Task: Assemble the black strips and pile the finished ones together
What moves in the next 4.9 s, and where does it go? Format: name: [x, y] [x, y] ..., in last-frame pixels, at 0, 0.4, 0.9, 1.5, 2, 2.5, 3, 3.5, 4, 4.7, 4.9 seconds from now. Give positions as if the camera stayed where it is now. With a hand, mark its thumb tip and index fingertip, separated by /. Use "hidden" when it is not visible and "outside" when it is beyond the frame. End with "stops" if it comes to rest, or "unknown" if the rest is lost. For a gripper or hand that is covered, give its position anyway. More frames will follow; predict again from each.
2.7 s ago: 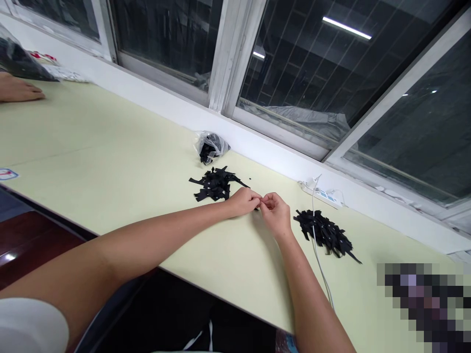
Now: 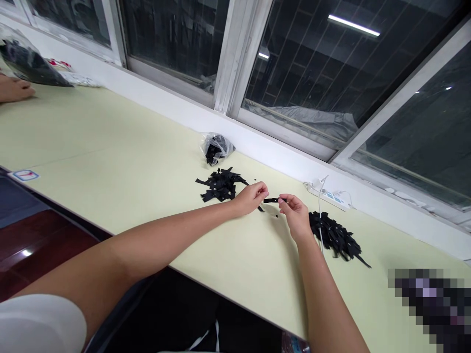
left hand: [269, 194]/[267, 197] [269, 203]/[271, 204] [268, 203]/[269, 203] [267, 198]/[269, 201] [270, 198]/[270, 201] [270, 200]/[271, 203] [270, 204]/[270, 206] [268, 204]/[270, 205] [267, 206]/[267, 207] [266, 180]/[250, 186] [265, 180]/[246, 184]
right hand: [278, 199]/[279, 197] [275, 201]/[276, 197] [273, 201]/[274, 198] [276, 204]/[275, 201] [281, 214]/[279, 216] [282, 203]/[284, 202] [273, 202]/[278, 201] [273, 202]/[276, 202] [268, 205]/[274, 203] [341, 214]/[342, 220] [284, 201]/[285, 205]

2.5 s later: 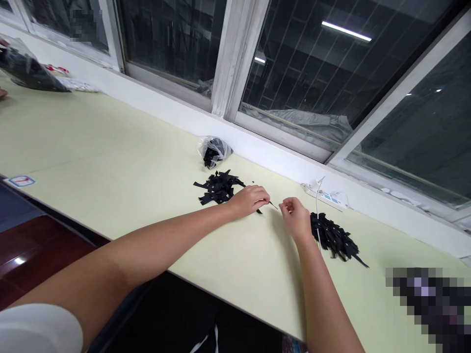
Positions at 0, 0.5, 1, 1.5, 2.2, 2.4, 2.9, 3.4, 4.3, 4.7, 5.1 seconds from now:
black fabric strip: [258, 211] [258, 211] [258, 211] [258, 211] [258, 211] [258, 211] [250, 205] [270, 199] [265, 204] stops
left hand: [269, 202]/[269, 205] [268, 206]/[269, 208] [266, 206]/[268, 207] [265, 208]/[266, 209] [264, 182]/[249, 188] [263, 182]/[245, 187] [260, 182]/[255, 183] [264, 187]/[251, 192] [257, 200]/[256, 204] [268, 200]/[271, 201] [267, 209]/[273, 210]
right hand: [280, 205]/[282, 204] [271, 204]/[276, 203] [271, 204]/[274, 204] [266, 208]/[273, 205] [338, 215]/[340, 221] [282, 203]/[284, 207] [258, 209]/[256, 211] [274, 201]/[273, 201] [275, 201]/[275, 204] [274, 201]/[276, 201] [267, 203]/[266, 203]

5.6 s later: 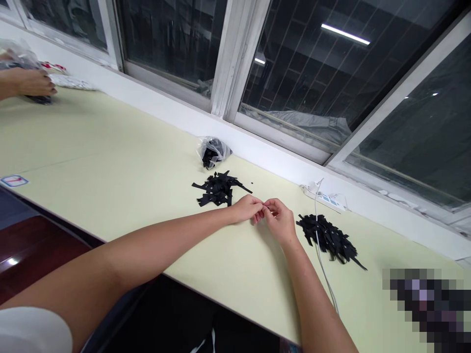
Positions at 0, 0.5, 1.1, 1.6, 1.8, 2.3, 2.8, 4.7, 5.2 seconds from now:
left hand: [261, 209]/[266, 215] [259, 208]/[259, 213] [259, 205]/[265, 210] [260, 204]/[264, 208] [259, 204]/[260, 208] [259, 200]/[261, 203] [260, 198]/[266, 195] [263, 205]/[264, 207] [263, 207]/[265, 209]
right hand: [264, 207]/[264, 207] [262, 205]/[263, 206] [267, 206]/[267, 205] [269, 205]/[266, 205] [267, 207]/[264, 206] [266, 207]/[264, 207] [273, 202]/[273, 201] unknown

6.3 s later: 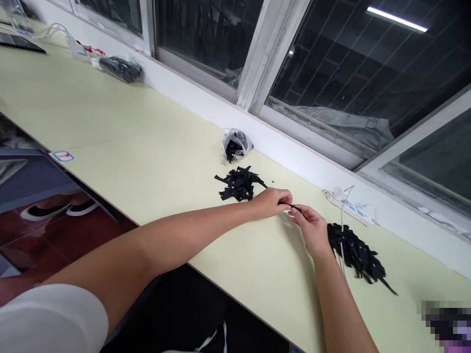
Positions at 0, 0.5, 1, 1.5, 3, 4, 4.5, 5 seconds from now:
black fabric strip: [290, 205] [293, 205] [298, 201] [297, 200] [297, 212] [290, 209] [295, 209] hidden
left hand: [290, 208]/[291, 207] [291, 206]/[293, 206] [296, 200]/[298, 204] [294, 199]/[296, 203] [292, 208]/[296, 212] [289, 211]/[290, 212] [295, 213]/[296, 210] [285, 194]/[286, 196]
right hand: [294, 210]/[292, 206] [295, 209]/[294, 205] [302, 209]/[299, 205] [299, 211]/[298, 209] [296, 208]/[303, 205] [290, 211]/[299, 208] [300, 208]/[305, 207] [382, 241]/[382, 240]

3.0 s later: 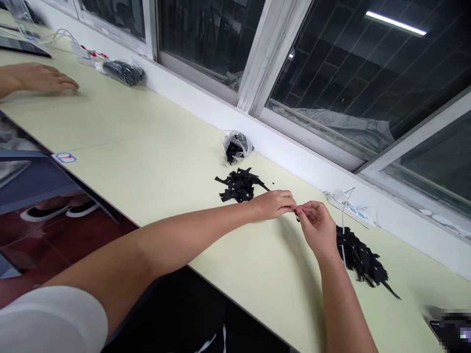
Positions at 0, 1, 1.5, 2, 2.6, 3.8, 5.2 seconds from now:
black fabric strip: hidden hidden hidden hidden [253, 197] [291, 223] [293, 216]
left hand: [292, 210]/[295, 214] [289, 213]/[289, 214] [295, 215]/[296, 212] [285, 196]/[286, 197] [249, 195]/[254, 198] [286, 211]/[288, 217] [283, 212]/[284, 220]
right hand: [296, 210]/[303, 207] [290, 213]/[299, 209] [300, 210]/[305, 209] [383, 243]/[383, 242] [306, 215]/[305, 214] [291, 214]/[288, 214] [288, 213]/[286, 210]

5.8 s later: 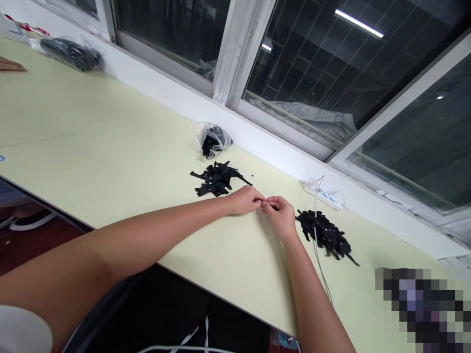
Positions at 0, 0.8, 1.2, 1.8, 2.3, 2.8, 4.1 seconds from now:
black fabric strip: [270, 205] [260, 205] [263, 202] stops
left hand: [260, 203]/[264, 210] [261, 199]/[260, 199] [260, 198]/[263, 200] [263, 204]/[265, 204] [264, 204]/[265, 200] stops

